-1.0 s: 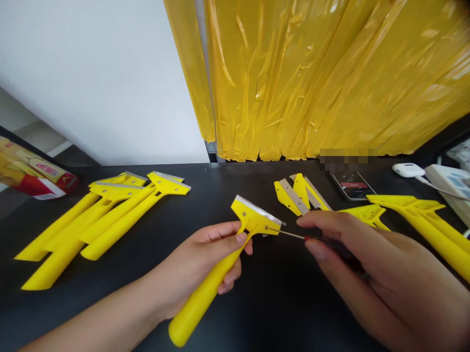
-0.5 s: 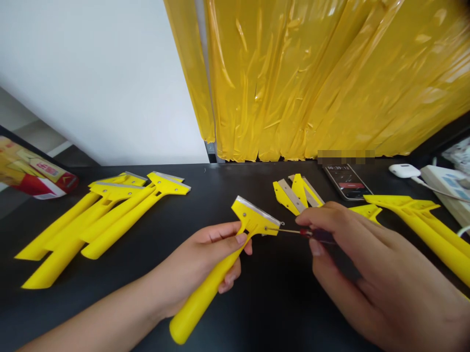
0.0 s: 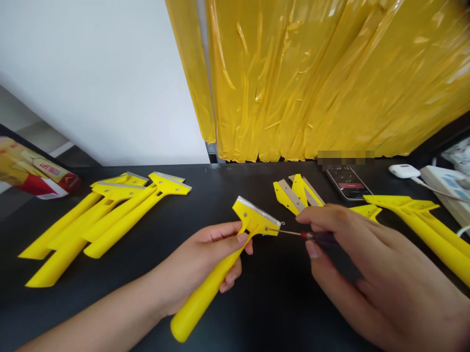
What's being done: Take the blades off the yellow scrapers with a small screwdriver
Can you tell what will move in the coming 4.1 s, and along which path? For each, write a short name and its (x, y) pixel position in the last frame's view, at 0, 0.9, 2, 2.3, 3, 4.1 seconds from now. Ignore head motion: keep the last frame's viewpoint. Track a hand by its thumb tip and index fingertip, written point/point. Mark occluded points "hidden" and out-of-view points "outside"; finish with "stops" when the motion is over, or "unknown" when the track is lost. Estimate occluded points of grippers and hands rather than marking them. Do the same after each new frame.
small red-handled screwdriver: (310, 236) (299, 234) (275, 213) (275, 216) (273, 214) hidden
yellow scraper: (224, 266) (227, 271) (232, 282) (233, 283) (232, 283) (218, 250)
metal blade with yellow clamp plate: (258, 215) (261, 219) (266, 223) (266, 223) (268, 225) (249, 198)
left hand: (251, 232)/(251, 253) (255, 237)/(253, 257) (260, 239)/(262, 265) (264, 243)/(264, 269) (263, 241)/(262, 265) (237, 226)/(242, 241)
right hand: (314, 243)/(298, 228) (310, 240)/(294, 242) (280, 208)/(271, 212) (289, 208)/(272, 205) (280, 208)/(261, 194) (282, 214)/(283, 232)

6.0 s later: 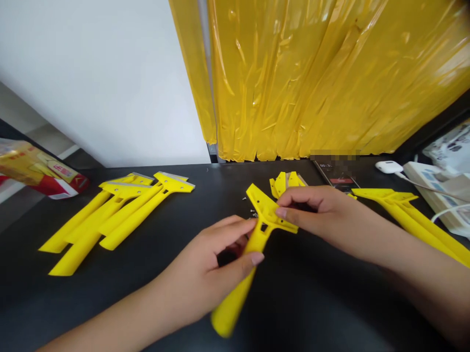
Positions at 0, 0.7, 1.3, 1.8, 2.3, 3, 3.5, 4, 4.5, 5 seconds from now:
small red-handled screwdriver: hidden hidden hidden (303, 205) (304, 199) (299, 198) (300, 202) (297, 215) (307, 212) (303, 210)
yellow scraper: (251, 256) (321, 237) (407, 212) stops
yellow scraper: (145, 210) (157, 196) (181, 212) (227, 242) (231, 237) (228, 241) (228, 242) (229, 245) (231, 247) (231, 242)
metal blade with yellow clamp plate: (178, 184) (179, 184) (211, 173) (252, 195) (253, 194) (255, 199) (254, 200) (257, 203) stops
left hand: (263, 251)/(271, 234) (174, 197)/(169, 197) (208, 195)/(194, 194) (242, 215)/(244, 223) (245, 217)/(248, 218) (244, 220)/(242, 224) (247, 221)/(243, 229) (248, 224)/(246, 230) (251, 233)/(245, 236) (249, 225)/(241, 231)

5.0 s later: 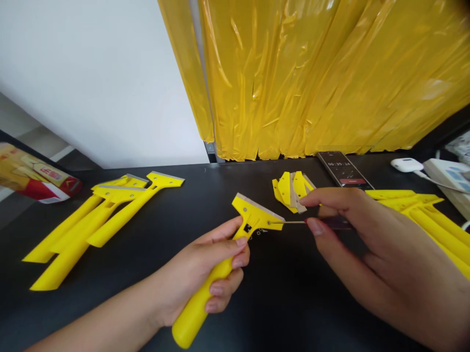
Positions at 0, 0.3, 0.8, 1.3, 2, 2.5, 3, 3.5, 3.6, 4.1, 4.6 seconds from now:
small red-handled screwdriver: (314, 223) (309, 222) (307, 224) (308, 222) (314, 217) (301, 221) (303, 221) (303, 224) (302, 222) (303, 226) (294, 230)
yellow scraper: (225, 266) (224, 268) (225, 267) (225, 267) (225, 270) (227, 276) stops
metal blade with yellow clamp plate: (259, 210) (259, 212) (257, 212) (258, 212) (260, 214) (266, 221) (266, 221) (267, 223) stops
left hand: (249, 237)/(240, 244) (250, 241)/(241, 245) (251, 239)/(241, 246) (251, 240)/(240, 245) (251, 244)/(243, 248) (259, 252)/(254, 253) (258, 252)/(256, 251) (257, 257)/(257, 254) (257, 257)/(260, 250) (259, 256)/(259, 256) (261, 257)/(259, 258)
right hand: (314, 224)/(302, 208) (314, 224)/(302, 207) (316, 229)/(302, 213) (314, 231)/(300, 213) (322, 218)/(312, 209) (310, 223)/(297, 215) (311, 224)/(299, 214) (312, 226)/(299, 219) (312, 225)/(299, 218) (313, 228)/(303, 218) (322, 239)/(295, 239)

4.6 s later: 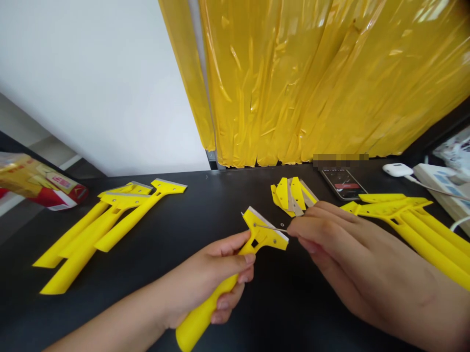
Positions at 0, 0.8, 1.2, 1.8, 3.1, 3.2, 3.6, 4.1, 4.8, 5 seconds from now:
small red-handled screwdriver: (289, 231) (270, 195) (278, 202) (280, 204) (303, 200) (303, 229) (322, 287) (329, 261) (335, 235) hidden
yellow scraper: (230, 279) (229, 270) (229, 271) (228, 271) (212, 248) (211, 246) (219, 242) (224, 241) (216, 234) (215, 229)
metal blade with yellow clamp plate: (267, 227) (263, 221) (265, 223) (260, 220) (240, 195) (241, 195) (254, 217) (254, 219) (293, 192) (293, 195)
left hand: (260, 258)/(258, 259) (255, 249)/(246, 251) (256, 250)/(248, 253) (254, 247)/(246, 253) (226, 225)/(233, 224) (229, 230)/(235, 214) (228, 242)/(238, 217) (229, 244)/(240, 222) (225, 237)/(229, 211) (233, 232)/(236, 215)
right hand: (314, 238)/(290, 238) (268, 196)/(259, 185) (276, 201)/(265, 189) (276, 205)/(267, 199) (289, 179)/(293, 198) (275, 210)/(275, 219) (259, 236)/(279, 254) (261, 240)/(279, 253) (295, 196)/(308, 205) (295, 202)/(320, 213)

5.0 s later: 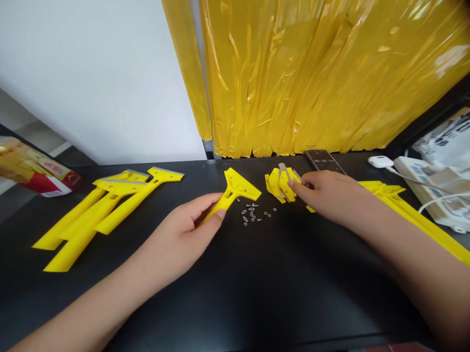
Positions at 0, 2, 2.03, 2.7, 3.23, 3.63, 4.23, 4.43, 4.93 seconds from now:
small red-handled screwdriver: hidden hidden hidden hidden (300, 189) (293, 203) (290, 205) (288, 206) (280, 198)
yellow scraper: (212, 213) (417, 204) (424, 204) (408, 200) stops
yellow scraper: (137, 198) (137, 198) (137, 198) (138, 198) (200, 217) (218, 232) stops
left hand: (229, 211)/(232, 199) (183, 187)/(179, 180) (178, 185)/(173, 180) (165, 190)/(157, 183) (222, 212)/(213, 213) (241, 225)/(240, 230) (241, 222)/(238, 232) (241, 222)/(237, 232) (245, 226)/(239, 237)

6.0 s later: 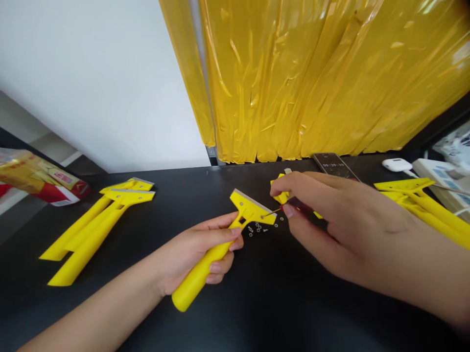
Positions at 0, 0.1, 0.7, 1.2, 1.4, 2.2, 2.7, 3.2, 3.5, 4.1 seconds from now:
small red-handled screwdriver: (285, 206) (284, 207) (284, 205) (286, 206) (285, 207) (283, 208) (275, 205) (270, 211) (276, 213) (277, 206)
yellow scraper: (220, 249) (221, 250) (220, 251) (221, 253) (220, 252) (219, 252) (219, 258) (222, 262) stops
left hand: (244, 230)/(242, 231) (244, 231)/(243, 231) (244, 233)/(245, 230) (244, 231)/(245, 232) (245, 232)/(245, 234) (244, 233)/(244, 234) (247, 239)/(248, 241) (252, 247)/(252, 247) (254, 250)/(252, 249) (253, 249)/(249, 247)
right hand: (290, 207)/(281, 207) (290, 206)/(277, 202) (289, 210)/(276, 204) (290, 210)/(278, 201) (290, 209)/(276, 201) (287, 212)/(275, 207) (280, 212)/(267, 208) (279, 210)/(270, 209) (281, 217)/(271, 220) (277, 205)/(265, 194)

